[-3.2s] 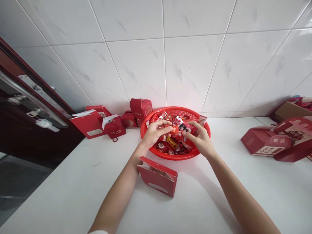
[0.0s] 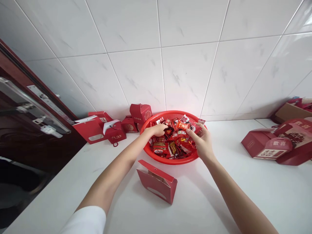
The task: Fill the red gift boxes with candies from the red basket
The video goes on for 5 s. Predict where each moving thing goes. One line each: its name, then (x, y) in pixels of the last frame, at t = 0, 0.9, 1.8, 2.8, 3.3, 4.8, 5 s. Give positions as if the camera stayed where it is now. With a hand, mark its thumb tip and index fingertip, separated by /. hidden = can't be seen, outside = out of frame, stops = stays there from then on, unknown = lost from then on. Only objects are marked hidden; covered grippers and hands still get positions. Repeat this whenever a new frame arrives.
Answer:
red snack packet with flower and cartoon girl: (195, 129) (194, 128) (194, 129) (194, 129) (193, 130) (168, 146) (169, 152)
orange-red wrapped candies: (183, 125) (183, 125) (182, 126) (181, 127) (180, 127) (150, 152) (128, 173)
small red candy with white label: hidden hidden hidden hidden (165, 130) (135, 157) (108, 176)
left hand: (162, 131)/(168, 131) (165, 140)/(167, 133) (157, 133)/(165, 130) (154, 142)/(157, 142) (164, 133)/(162, 129) (155, 155)/(156, 148) (135, 177)/(139, 173)
right hand: (186, 127)/(188, 124) (185, 128)/(189, 125) (185, 128)/(188, 125) (184, 129)/(188, 126) (183, 129)/(186, 126) (168, 158)/(169, 142) (172, 161)/(172, 148)

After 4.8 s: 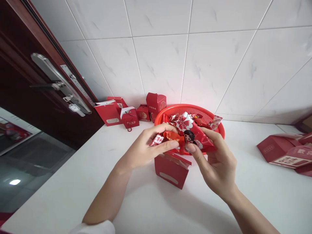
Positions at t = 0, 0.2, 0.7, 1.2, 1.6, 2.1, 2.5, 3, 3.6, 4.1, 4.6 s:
red gift box with oval window: (172, 170) (172, 170) (174, 172) (182, 173) (185, 172) (181, 171) (180, 169) (178, 170) (177, 175) stops
red snack packet with flower and cartoon girl: (192, 133) (195, 139) (187, 139) (180, 142) (183, 150) (182, 148) (181, 166) hidden hidden hidden hidden
orange-red wrapped candies: (172, 137) (153, 152) (172, 161) (176, 207) (178, 191) (176, 210) (177, 217) (178, 209) (178, 145) (173, 143) (174, 151)
small red candy with white label: (158, 140) (136, 151) (158, 162) (161, 202) (166, 187) (163, 209) (163, 219) (163, 211) (165, 147) (161, 146) (165, 154)
left hand: (178, 140)/(177, 135) (160, 156)/(162, 154) (173, 165)/(174, 166) (175, 208)/(178, 216) (178, 196)/(178, 198) (163, 207)/(173, 215) (155, 210)/(168, 215) (165, 204)/(175, 215) (181, 145)/(181, 143) (176, 145)/(173, 148) (180, 153)/(175, 158)
right hand: (190, 145)/(194, 129) (198, 147)/(198, 136) (194, 142)/(190, 135) (188, 144)/(185, 136) (195, 147)/(190, 142) (188, 149)/(183, 144) (185, 164)/(190, 175) unknown

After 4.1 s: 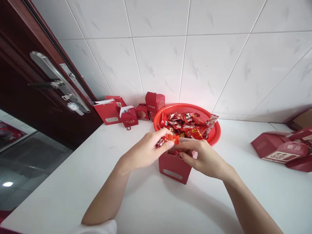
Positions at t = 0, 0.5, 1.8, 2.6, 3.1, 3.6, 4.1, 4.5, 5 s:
red gift box with oval window: (175, 166) (175, 166) (175, 166) (175, 166) (173, 165) (172, 165) (170, 171) (171, 164) (172, 166)
orange-red wrapped candies: (172, 139) (172, 147) hidden hidden hidden hidden hidden hidden hidden
small red candy with white label: (160, 142) (164, 150) hidden (177, 139) hidden hidden hidden hidden hidden
left hand: (175, 141)/(172, 144) (178, 148)/(173, 153) (182, 136)/(181, 141) (172, 141)/(173, 146) (170, 142)/(168, 151) (170, 142)/(171, 146) (167, 148)/(171, 144) (164, 142)/(167, 137) (167, 152)/(172, 152)
right hand: (182, 153)/(172, 155) (179, 146)/(179, 148) (170, 154)/(168, 145) (175, 143)/(179, 142) (178, 151)/(166, 152) (176, 160)/(169, 155) (180, 159)/(179, 163) (182, 161)/(184, 165) (188, 159)/(185, 156)

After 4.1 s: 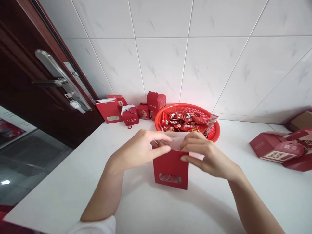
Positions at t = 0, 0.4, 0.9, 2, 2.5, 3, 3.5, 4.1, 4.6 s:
red gift box with oval window: (171, 166) (172, 159) (173, 162) (178, 146) (181, 143) (183, 149) (184, 156) (185, 155) (187, 156)
left hand: (169, 145)/(173, 141) (165, 139)/(168, 134) (169, 148)/(173, 149) (169, 125)/(170, 128) (170, 123)/(173, 118) (170, 123)/(169, 112) (172, 128)/(172, 124) (173, 130)/(173, 128) (177, 133)/(179, 132)
right hand: (181, 155)/(180, 159) (182, 158)/(185, 161) (188, 156)/(186, 153) (196, 131)/(197, 118) (193, 129)/(190, 130) (193, 128)/(190, 130) (194, 132)/(189, 122) (193, 133)/(192, 127) (201, 134)/(196, 137)

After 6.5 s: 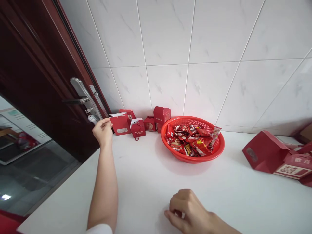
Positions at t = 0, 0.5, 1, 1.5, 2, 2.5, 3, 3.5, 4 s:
red gift box with oval window: (120, 124) (121, 124) (119, 124) (180, 170) (181, 171) (178, 176) (184, 187) stops
left hand: (110, 121)/(111, 118) (127, 121)/(124, 117) (112, 116)/(110, 115) (176, 166)/(175, 171) (173, 157)/(179, 158) (176, 152)/(177, 154) (182, 160)/(185, 162) (177, 176)/(181, 167) (180, 173)/(185, 163)
right hand: (168, 208)/(176, 217) (158, 230)/(172, 231) (162, 226)/(172, 233) (167, 207)/(173, 216) (163, 214)/(168, 222) (162, 222)/(170, 233) (197, 162)/(196, 158) (191, 173)/(188, 163) (194, 170)/(188, 160)

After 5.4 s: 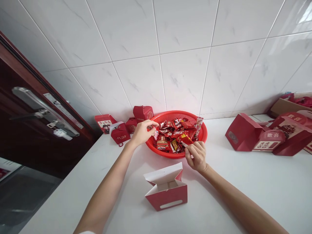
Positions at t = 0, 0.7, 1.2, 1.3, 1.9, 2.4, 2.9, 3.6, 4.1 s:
small pink and white wrapped candy: (156, 134) (168, 138) (169, 136) (168, 136) hidden hidden hidden hidden hidden
small dark red and gold wrapped candy: hidden hidden hidden hidden (162, 134) (162, 133) (166, 131) (173, 128) (185, 128)
left hand: (155, 128)/(159, 127) (161, 137)/(164, 139) (163, 150)/(164, 141) (163, 144)/(164, 138) (162, 132)/(159, 129) (163, 139)/(164, 134) (166, 144)/(165, 147) (175, 130)/(176, 127) (171, 146)/(176, 142)
right hand: (187, 148)/(186, 154) (187, 148)/(186, 154) (187, 148)/(186, 155) (187, 148)/(186, 155) (187, 148)/(186, 155) (187, 148)/(187, 155) (187, 147)/(187, 155) (176, 129)/(177, 135) (184, 125)/(186, 129)

